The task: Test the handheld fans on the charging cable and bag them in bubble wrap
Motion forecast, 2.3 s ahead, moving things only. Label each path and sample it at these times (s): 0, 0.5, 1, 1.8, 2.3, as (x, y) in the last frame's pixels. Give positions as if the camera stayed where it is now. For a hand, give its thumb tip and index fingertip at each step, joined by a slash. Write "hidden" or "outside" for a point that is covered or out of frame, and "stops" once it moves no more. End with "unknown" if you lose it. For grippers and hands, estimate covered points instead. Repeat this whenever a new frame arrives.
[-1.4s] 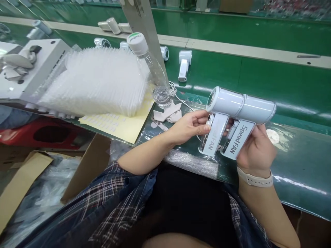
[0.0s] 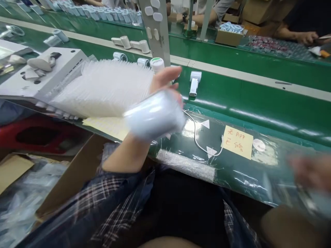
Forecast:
light blue handheld fan: (154, 116) (157, 115) (209, 133) (227, 123) (207, 132)
light blue handheld fan: hidden hidden (220, 147) (216, 128) (216, 128)
bubble wrap bag: hidden hidden hidden (135, 93) (181, 115)
left hand: (186, 100)/(181, 94) (197, 151)/(185, 103) (200, 143)/(194, 115) (195, 115)/(183, 117) (202, 123)/(203, 123)

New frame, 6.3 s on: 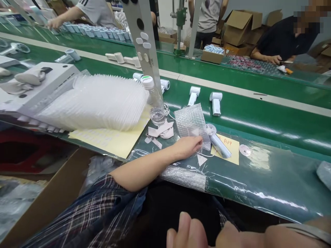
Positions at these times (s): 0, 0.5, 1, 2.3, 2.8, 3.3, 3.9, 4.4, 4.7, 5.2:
light blue handheld fan: (217, 141) (217, 141) (206, 144) outside hidden hidden hidden hidden hidden hidden
light blue handheld fan: (193, 96) (193, 96) (193, 96) (193, 96) (193, 96) (193, 96) (201, 107) (187, 131) (182, 126) (174, 125)
light blue handheld fan: (216, 103) (216, 103) (216, 103) (216, 103) (216, 103) (216, 103) (212, 104) (201, 123) (197, 119) (184, 119)
white charging cable: (206, 155) (206, 155) (206, 155) (206, 155) (206, 155) (206, 155) (206, 155) (204, 155) (188, 162) (177, 168)
bubble wrap bag: (191, 124) (190, 124) (186, 123) outside hidden hidden hidden hidden hidden hidden
left hand: (200, 147)/(200, 147) (199, 144)/(201, 145) (199, 141)/(203, 139) unknown

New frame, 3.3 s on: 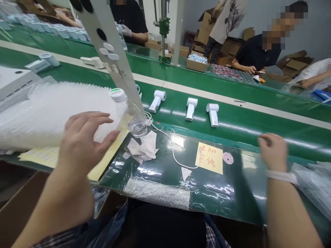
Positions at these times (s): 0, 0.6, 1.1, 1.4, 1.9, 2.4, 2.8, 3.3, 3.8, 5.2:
light blue handheld fan: (191, 108) (185, 117) (164, 149) (157, 145) (144, 147) (139, 147) (135, 147) (134, 150) (174, 159) (175, 147)
light blue handheld fan: (213, 114) (196, 113) (182, 137) (176, 134) (162, 135) (161, 133) (160, 135) (160, 137) (211, 142) (203, 146)
white charging cable: (173, 152) (173, 152) (188, 168) (172, 176) (156, 188) (149, 190) (156, 188) (155, 188) (156, 137) (156, 137)
left hand: (121, 129)/(116, 126) (177, 145)/(182, 142) (159, 142)/(180, 147) (149, 141)/(173, 140) (132, 142)/(162, 145) (129, 147)/(161, 148) (119, 139)/(157, 148) (120, 149)/(158, 151) (171, 161)/(177, 148) (182, 159)/(177, 149)
right hand: (244, 125)/(244, 131) (188, 126)/(191, 127) (198, 155)/(199, 161) (185, 157)/(187, 159) (166, 176)/(167, 176) (164, 170)/(165, 178) (171, 167)/(171, 176) (172, 168)/(171, 175) (191, 166)/(195, 150) (195, 158)/(197, 152)

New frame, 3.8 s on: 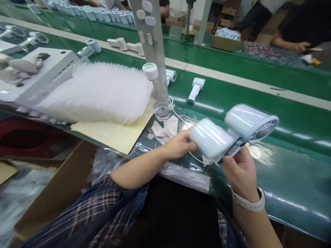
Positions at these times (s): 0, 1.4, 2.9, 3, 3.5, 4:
light blue handheld fan: (209, 140) (210, 131) (202, 134) (203, 135) (212, 134) (215, 139)
light blue handheld fan: (247, 128) (232, 133) (230, 142) (231, 142) (231, 142) (236, 142)
left hand: (203, 142)/(205, 132) (211, 143)/(203, 133) (200, 132)/(200, 129) (202, 134)/(202, 129) (208, 142)/(206, 134) (209, 141)/(207, 133)
right hand: (220, 151)/(223, 137) (223, 144)/(224, 139) (238, 138)/(221, 138) (236, 140)/(222, 138) (233, 140)/(222, 145) (245, 141)/(234, 135)

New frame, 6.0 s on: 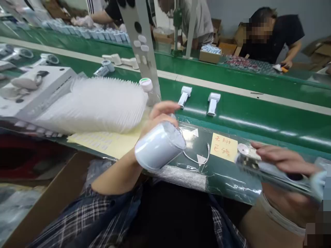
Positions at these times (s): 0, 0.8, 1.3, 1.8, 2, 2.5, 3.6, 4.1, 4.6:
light blue handheld fan: hidden (204, 129) (231, 136) (232, 140) (228, 141) (201, 137) (293, 229) outside hidden
light blue handheld fan: hidden hidden (242, 139) (249, 145) stops
bubble wrap bag: hidden hidden hidden (118, 91) (154, 115) (174, 125) (298, 223) outside hidden

